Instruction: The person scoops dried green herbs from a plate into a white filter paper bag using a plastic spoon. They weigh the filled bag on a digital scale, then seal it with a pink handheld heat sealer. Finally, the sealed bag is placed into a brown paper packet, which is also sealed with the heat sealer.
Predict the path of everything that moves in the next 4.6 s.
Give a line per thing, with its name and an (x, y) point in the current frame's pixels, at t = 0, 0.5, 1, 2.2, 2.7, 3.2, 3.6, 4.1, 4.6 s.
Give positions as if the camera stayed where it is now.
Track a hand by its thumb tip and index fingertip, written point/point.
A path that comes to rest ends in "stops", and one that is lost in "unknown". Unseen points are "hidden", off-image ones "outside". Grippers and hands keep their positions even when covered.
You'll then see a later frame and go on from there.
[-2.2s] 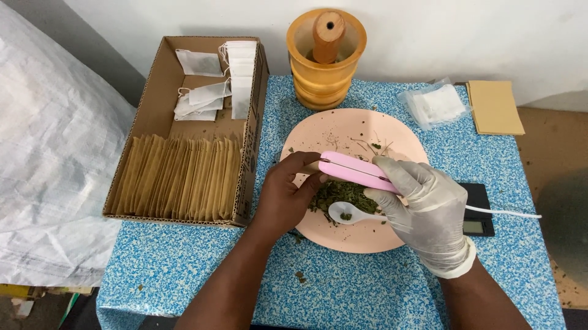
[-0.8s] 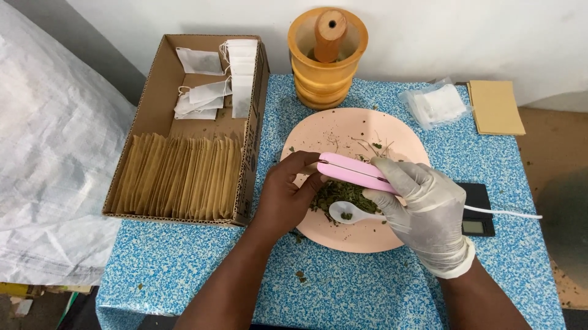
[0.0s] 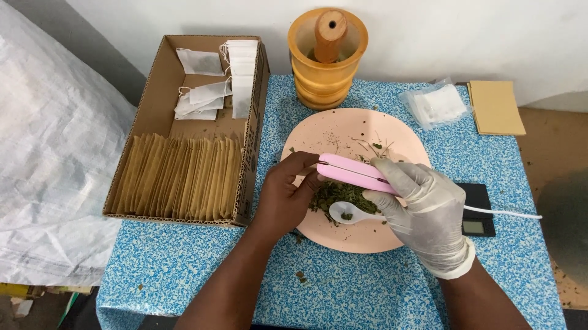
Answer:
brown paper packet: (325, 172) (325, 173) (326, 173) (328, 173) (328, 173) (328, 172) (326, 169) (332, 167) (347, 173)
pink handheld heat sealer: (371, 177) (370, 178) (370, 178) (494, 160) (492, 162) stops
left hand: (323, 171)/(329, 159) (322, 172)/(328, 159) (322, 172)/(328, 160) (316, 166)/(317, 159) (317, 166)/(318, 158) (315, 167)/(316, 157) (306, 163)/(309, 157) (311, 165)/(312, 157) (311, 165)/(310, 150)
right hand: (364, 187)/(374, 161) (363, 189)/(372, 163) (362, 189)/(373, 162) (484, 165)/(498, 154) (484, 165)/(494, 157) (483, 164)/(494, 155) (396, 160)/(399, 137) (355, 177)/(360, 158) (375, 172)/(380, 151)

